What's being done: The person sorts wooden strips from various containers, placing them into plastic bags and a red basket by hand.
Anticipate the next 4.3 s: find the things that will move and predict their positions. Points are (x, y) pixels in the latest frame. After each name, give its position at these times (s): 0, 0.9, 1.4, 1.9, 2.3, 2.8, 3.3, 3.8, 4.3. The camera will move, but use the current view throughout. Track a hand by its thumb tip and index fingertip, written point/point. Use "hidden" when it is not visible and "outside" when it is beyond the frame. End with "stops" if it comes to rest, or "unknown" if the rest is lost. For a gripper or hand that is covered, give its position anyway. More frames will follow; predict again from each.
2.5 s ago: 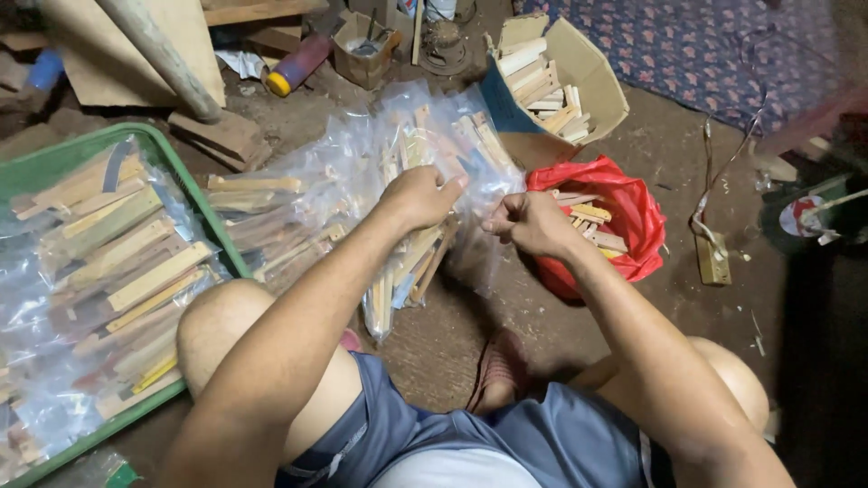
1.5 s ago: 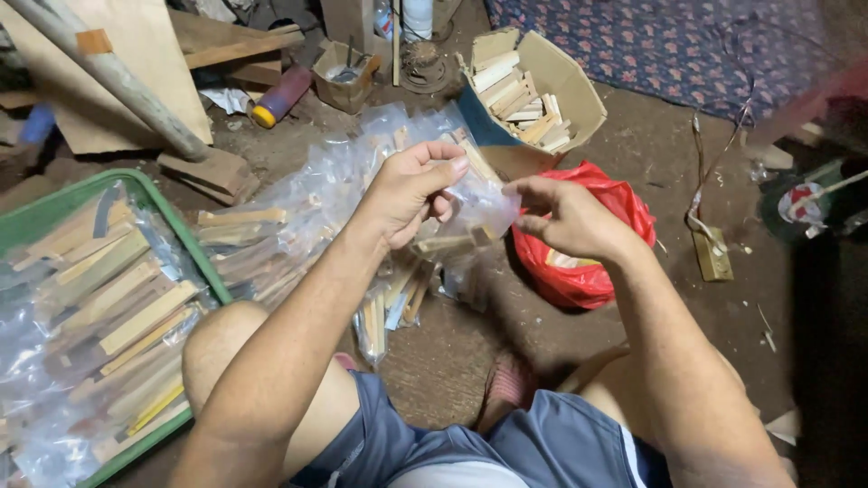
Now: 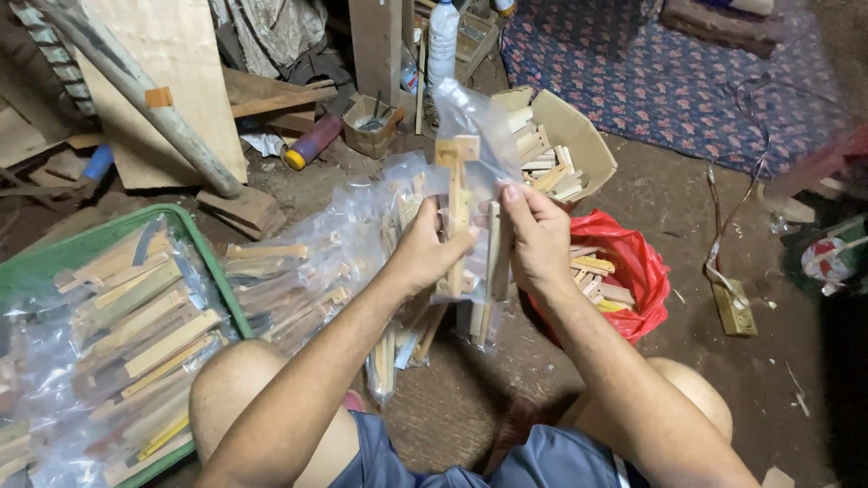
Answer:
clear plastic bag of wooden strips: (472, 203) (515, 153) (519, 162) (489, 140) (505, 211) (473, 263) (482, 280) (480, 284) (504, 233)
left hand: (473, 235)/(454, 204) (491, 259)/(484, 228) (495, 278)/(488, 235) (477, 259)/(465, 198) (478, 302)/(474, 250) (470, 226)/(451, 228) (469, 257)/(465, 263) (488, 286)/(478, 264) (498, 204)/(499, 210)
right hand: (513, 188)/(503, 182) (505, 195)/(522, 171) (553, 173)/(533, 170) (478, 240)/(480, 233) (561, 165)/(559, 159) (497, 284)/(500, 283) (507, 287)/(513, 270) (506, 263)/(512, 271) (583, 248)/(588, 254)

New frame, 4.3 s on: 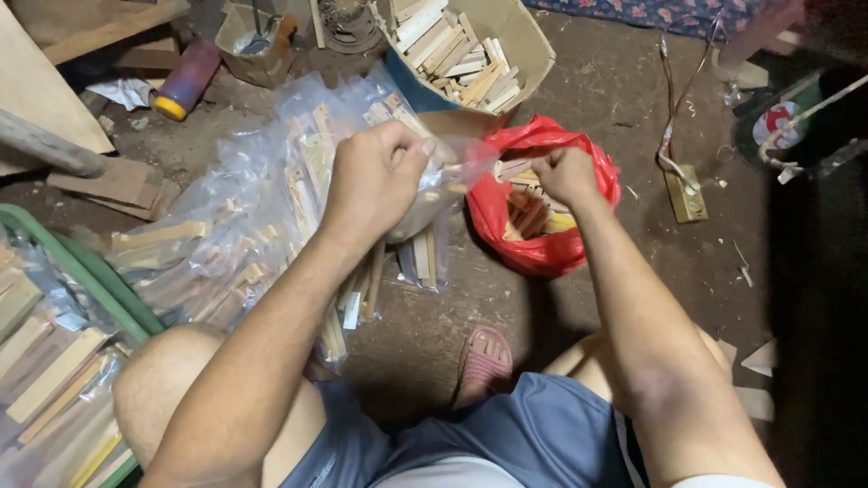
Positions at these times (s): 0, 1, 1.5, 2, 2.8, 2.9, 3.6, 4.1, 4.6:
clear plastic bag of wooden strips: (437, 187) (411, 154) (413, 149) (419, 163) (405, 178) (407, 167) (401, 167) (395, 170) (404, 172)
left hand: (422, 149)/(426, 157) (390, 112)/(398, 115) (391, 116)/(398, 117) (400, 119)/(401, 133) (403, 123)/(407, 124) (400, 116)/(404, 115) (383, 106)/(386, 122) (380, 120)/(385, 122) (392, 121)/(397, 119)
right hand: (537, 167)/(542, 173) (543, 194)/(546, 192) (525, 206)/(531, 204) (698, 48)/(706, 41) (411, 163)/(397, 159) (475, 86)/(474, 96) (513, 241)/(512, 242) (507, 227)/(504, 237) (611, 109)/(608, 107)

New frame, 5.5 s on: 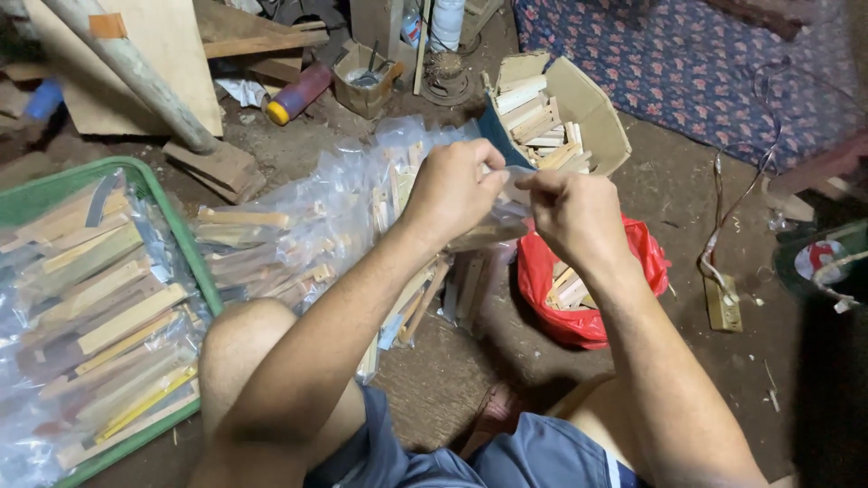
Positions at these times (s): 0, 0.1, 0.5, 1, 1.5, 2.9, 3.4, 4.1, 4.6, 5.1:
clear plastic bag of wooden strips: (499, 214) (500, 203) (479, 160) (476, 140) (461, 122) (455, 157) (454, 156) (472, 147) (463, 138) (432, 168)
left hand: (499, 178)/(503, 173) (497, 172)/(498, 170) (464, 105)/(469, 110) (464, 94)/(473, 92) (442, 105)/(449, 108) (455, 110)/(457, 118) (440, 121)/(446, 116) (452, 113)/(459, 111) (444, 105)/(447, 110) (426, 111)/(435, 107)
right hand: (541, 199)/(521, 187) (544, 185)/(524, 179) (526, 115)/(520, 101) (516, 149)/(523, 155) (503, 127)/(509, 147) (516, 132)/(518, 129) (580, 52)/(582, 59) (522, 176)/(520, 170) (605, 41)/(598, 44) (447, 131)/(437, 105)

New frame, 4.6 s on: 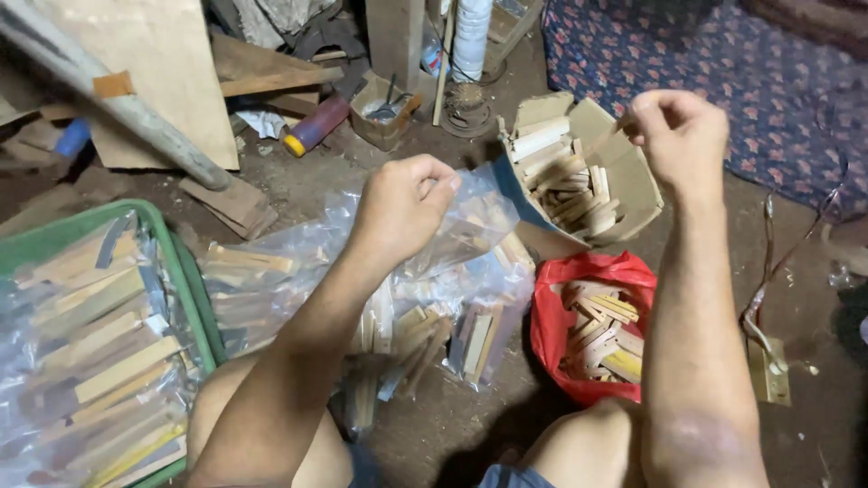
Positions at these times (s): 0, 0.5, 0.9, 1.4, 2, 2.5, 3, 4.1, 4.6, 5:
clear plastic bag of wooden strips: (468, 224) (434, 250) (429, 253) (457, 221) (381, 196) (374, 293) (190, 301) outside outside outside
left hand: (446, 189)/(451, 192) (429, 190)/(439, 185) (427, 186)/(434, 183) (462, 307)/(452, 259) (437, 290)/(398, 245) (378, 273)/(372, 239) (53, 293)/(62, 254) outside outside (42, 297)/(22, 280)
right hand: (641, 106)/(633, 108) (446, 226)/(435, 197) (464, 231)/(458, 228) (504, 197)/(512, 172) (405, 314)/(421, 254) (382, 371)/(384, 338) (292, 316)/(271, 319) outside outside (188, 352)/(191, 329)

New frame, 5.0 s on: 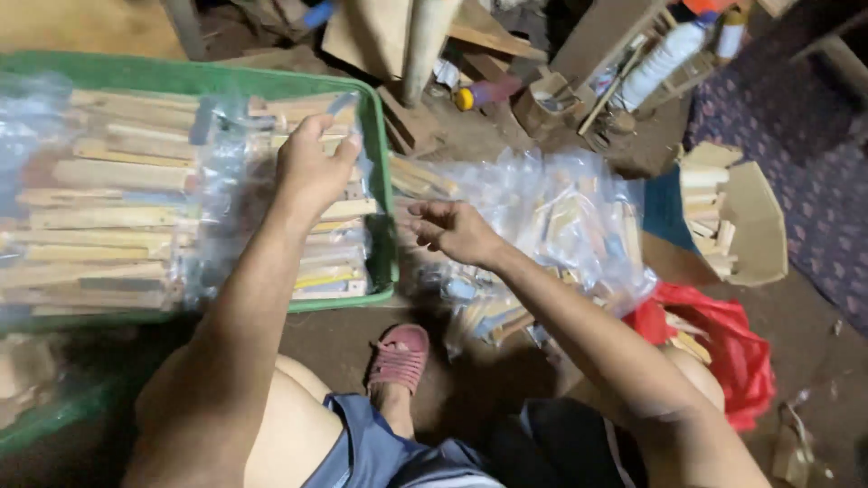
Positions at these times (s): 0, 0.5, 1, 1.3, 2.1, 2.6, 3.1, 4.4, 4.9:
clear plastic bag of wooden strips: (555, 329) (555, 329) (555, 329) (561, 328) (563, 326) (570, 326) (552, 335) (601, 305) (607, 305)
yellowish wooden strip with holes: hidden hidden hidden hidden hidden hidden hidden (828, 295) (788, 284)
left hand: (353, 138)/(331, 120) (570, 205)/(556, 182) (638, 241)/(622, 225) (654, 289)/(606, 284) (613, 315)/(612, 297) (668, 305)/(665, 306) (649, 327)/(641, 328) (717, 262)/(727, 270) (748, 255)/(740, 270)
right hand: (414, 228)/(412, 213) (656, 276)/(660, 268) (658, 301)/(662, 303) (645, 343)/(651, 340) (655, 334)/(657, 338) (716, 300)/(708, 313) (644, 349)/(644, 347) outside (812, 310)/(815, 287)

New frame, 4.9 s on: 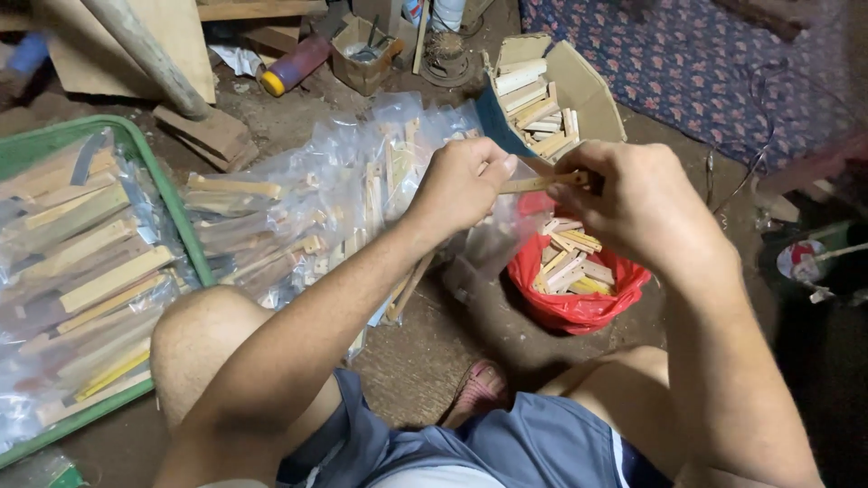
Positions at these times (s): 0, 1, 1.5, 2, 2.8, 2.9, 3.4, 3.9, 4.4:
clear plastic bag of wooden strips: (491, 233) (496, 171) (443, 163) (466, 178) (479, 202) (480, 198) (490, 156) (449, 136) (440, 134)
left hand: (507, 164)/(507, 181) (509, 100)/(510, 113) (456, 91)/(455, 108) (470, 120)/(471, 135) (485, 139)/(493, 139) (488, 132)/(495, 133) (489, 91)/(495, 95) (456, 67)/(458, 78) (442, 76)/(443, 77)
right hand: (565, 202)/(563, 176) (593, 181)/(598, 194) (540, 265)/(540, 269) (666, 136)/(689, 118) (515, 165)/(523, 167) (519, 155)/(524, 156) (536, 115)/(533, 107) (553, 142)/(560, 146) (530, 159)/(552, 159)

